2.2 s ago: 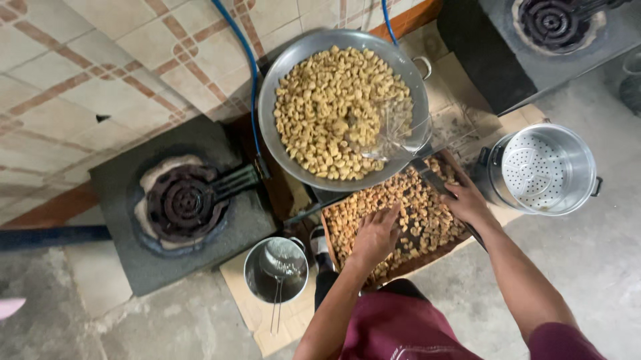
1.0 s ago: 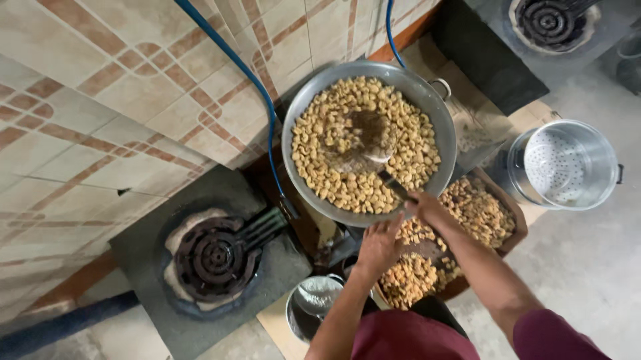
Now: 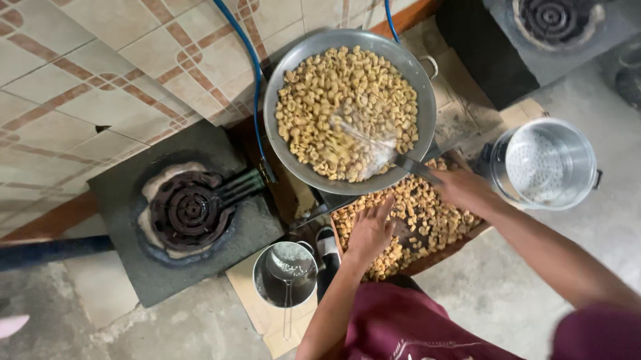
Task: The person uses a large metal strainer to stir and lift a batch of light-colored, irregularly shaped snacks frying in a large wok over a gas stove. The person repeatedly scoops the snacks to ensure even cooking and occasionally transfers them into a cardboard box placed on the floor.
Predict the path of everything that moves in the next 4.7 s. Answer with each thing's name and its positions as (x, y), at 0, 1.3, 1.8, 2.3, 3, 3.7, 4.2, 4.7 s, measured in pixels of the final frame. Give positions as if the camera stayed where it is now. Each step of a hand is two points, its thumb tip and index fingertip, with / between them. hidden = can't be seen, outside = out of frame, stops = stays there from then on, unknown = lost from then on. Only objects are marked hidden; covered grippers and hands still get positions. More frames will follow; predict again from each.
large wire skimmer strainer with black handle: (386, 154) (399, 128) (359, 117) (352, 119) (340, 136) (368, 159) (380, 164) (406, 163)
batch of pale golden snacks: (347, 113) (349, 121) (356, 123) (357, 118) (352, 111) (360, 108) (356, 107) (361, 110)
left hand: (393, 222)/(390, 195) (386, 217)/(388, 186) (364, 208)/(363, 180) (363, 208)/(361, 179) (352, 202)/(353, 175) (372, 220)/(370, 189) (396, 221)/(396, 194) (428, 229)/(428, 199)
right hand: (444, 189)/(432, 175) (416, 167)/(422, 160) (384, 161)/(388, 149) (383, 160)/(383, 148) (375, 178)/(374, 167) (410, 203)/(403, 188) (425, 198)/(413, 185) (449, 203)/(442, 190)

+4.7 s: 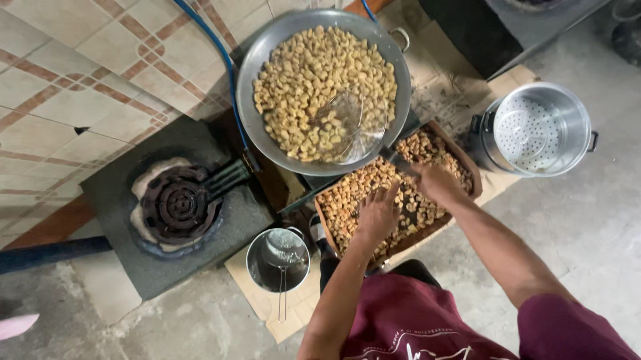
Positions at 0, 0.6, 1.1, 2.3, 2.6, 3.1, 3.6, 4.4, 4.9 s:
large wire skimmer strainer with black handle: (375, 144) (394, 120) (362, 97) (327, 146) (345, 142) (377, 131) (396, 121) (339, 113) (328, 134)
batch of pale golden snacks: (324, 94) (321, 99) (320, 99) (312, 90) (308, 94) (310, 90) (316, 93) (325, 97) (315, 99)
left hand: (396, 209)/(395, 179) (396, 205)/(398, 175) (366, 194)/(368, 163) (350, 201)/(351, 170) (359, 200)/(356, 170) (376, 200)/(374, 170) (404, 207)/(408, 176) (353, 195)/(354, 165) (350, 202)/(351, 169)
right hand: (419, 181)/(413, 169) (417, 171)/(423, 160) (376, 149)/(383, 142) (367, 184)/(364, 175) (390, 179)/(386, 166) (427, 166)/(420, 153) (419, 168)/(424, 156) (359, 157)/(360, 151) (357, 167)/(356, 166)

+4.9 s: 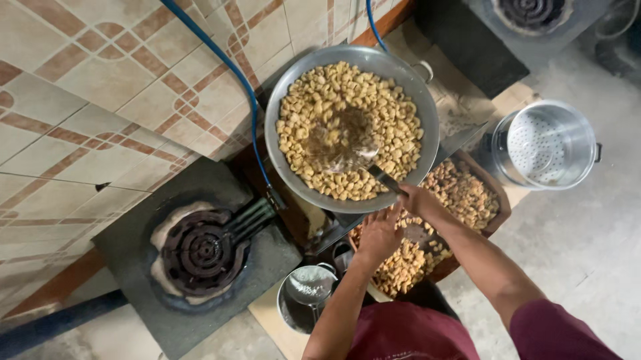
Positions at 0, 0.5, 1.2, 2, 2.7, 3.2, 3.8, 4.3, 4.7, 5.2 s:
large wire skimmer strainer with black handle: (365, 162) (392, 169) (404, 133) (389, 147) (376, 151) (407, 116) (376, 115) (372, 140) (372, 146) (424, 121)
batch of pale golden snacks: (350, 130) (347, 128) (338, 126) (334, 124) (331, 119) (328, 130) (332, 133) (333, 136) (331, 128) (335, 118)
left hand: (402, 229)/(398, 197) (434, 245)/(417, 217) (445, 224)/(457, 223) (402, 240)/(400, 240) (427, 225)/(418, 223) (478, 174)/(487, 165) (448, 171)/(466, 168) (452, 222)/(455, 209) (424, 209)/(417, 207) (428, 218)/(447, 229)
right hand: (398, 192)/(395, 192) (429, 201)/(428, 189) (435, 197)/(439, 184) (390, 212)/(395, 208) (404, 209)/(407, 211) (453, 153)/(458, 147) (420, 158)/(425, 149) (423, 197)/(429, 199) (403, 191)/(406, 194) (427, 196)/(443, 181)

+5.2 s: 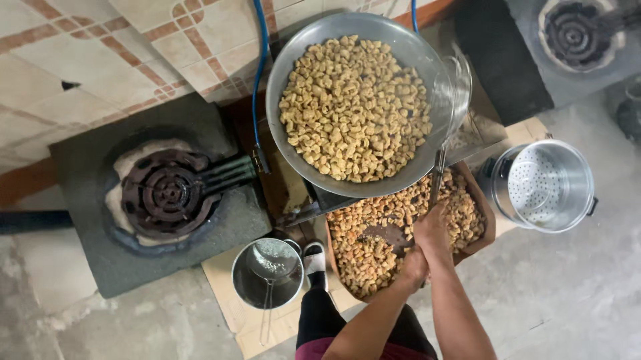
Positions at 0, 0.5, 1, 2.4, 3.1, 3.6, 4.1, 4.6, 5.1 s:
large wire skimmer strainer with black handle: (444, 138) (395, 139) (373, 145) (366, 165) (340, 168) (383, 193) (316, 178) (333, 149) (349, 162)
left hand: (418, 237)/(434, 253) (365, 232)/(361, 227) (350, 245)/(357, 249) (285, 229)/(286, 238) (282, 232)/(285, 232) (293, 251)/(292, 273) (232, 204)/(235, 199) (253, 243)/(258, 253) (314, 251)/(314, 253)
right hand: (424, 214)/(445, 204) (364, 198)/(371, 197) (351, 214)/(354, 217) (309, 209)/(318, 212) (295, 208)/(296, 214) (318, 238)/(327, 240) (262, 186)/(263, 189) (268, 210)/(287, 208) (318, 226)/(322, 225)

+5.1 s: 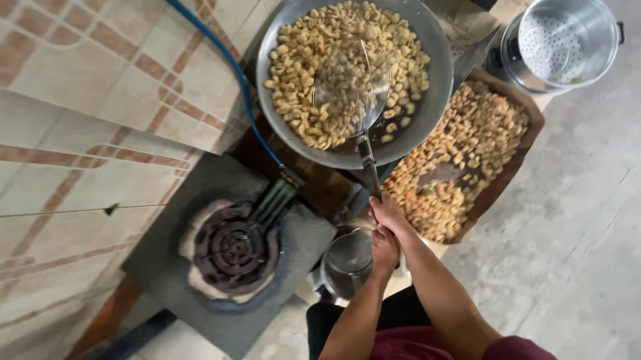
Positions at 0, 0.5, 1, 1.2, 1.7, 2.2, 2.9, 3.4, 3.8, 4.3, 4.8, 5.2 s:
large wire skimmer strainer with black handle: (362, 130) (404, 104) (434, 76) (419, 96) (389, 101) (395, 98) (405, 39) (402, 78) (408, 92) (400, 57) (379, 18) (376, 47)
batch of pale golden snacks: (345, 74) (343, 77) (340, 81) (341, 82) (343, 83) (332, 81) (333, 99) (334, 94) (327, 95) (332, 95) (341, 85) (338, 95)
left hand: (382, 223)/(382, 225) (467, 198)/(483, 189) (456, 167)/(480, 172) (450, 171)/(463, 177) (476, 183)/(492, 177) (482, 128)/(480, 132) (487, 94)/(463, 79) (441, 121)/(417, 98) (443, 157)/(418, 139) (448, 136)/(427, 121) (427, 119)/(395, 98) (424, 127)/(391, 107)
right hand: (371, 200)/(373, 198) (458, 172)/(458, 168) (455, 143)/(459, 136) (435, 158)/(439, 148) (450, 160)/(452, 158) (444, 131)/(446, 133) (447, 64)/(447, 59) (480, 98)/(472, 91) (478, 113)/(472, 113) (470, 51)/(466, 41) (422, 16)/(419, 15) (464, 26)/(452, 22)

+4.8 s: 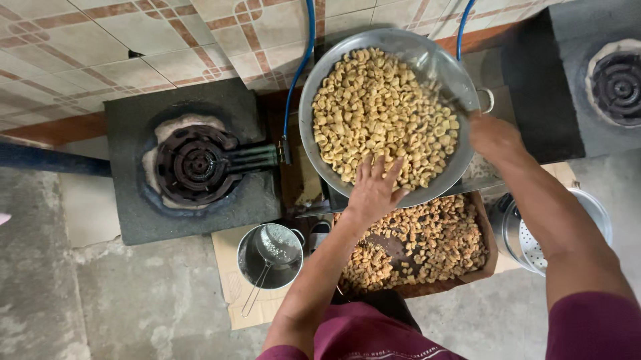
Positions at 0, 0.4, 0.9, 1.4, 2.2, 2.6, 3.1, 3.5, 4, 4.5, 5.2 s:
large wire skimmer strainer with black handle: (449, 98) (427, 114) (411, 146) (446, 151) (406, 160) (389, 141) (407, 179) (413, 210) (363, 184) (360, 158) (415, 191)
batch of pale golden snacks: (383, 118) (372, 121) (371, 114) (382, 114) (373, 111) (369, 115) (378, 121) (380, 127) (372, 129) (361, 118) (382, 119)
left hand: (408, 190)/(401, 156) (402, 194)/(394, 161) (403, 203)/(397, 171) (393, 202)/(392, 172) (362, 215)/(365, 184) (368, 231)/(369, 197) (353, 238)/(360, 205) (315, 235)/(333, 209) (306, 213)/(324, 191) (302, 210)/(318, 188) (347, 224)/(358, 199)
right hand: (477, 124)/(477, 123) (493, 155)/(490, 146) (451, 198)/(452, 184) (445, 222)/(456, 209) (378, 218)/(390, 208) (373, 216)/(382, 201) (386, 243)/(394, 234) (344, 248)/(368, 249) (302, 201)/(319, 203) (294, 224)/(316, 218) (379, 258)/(396, 248)

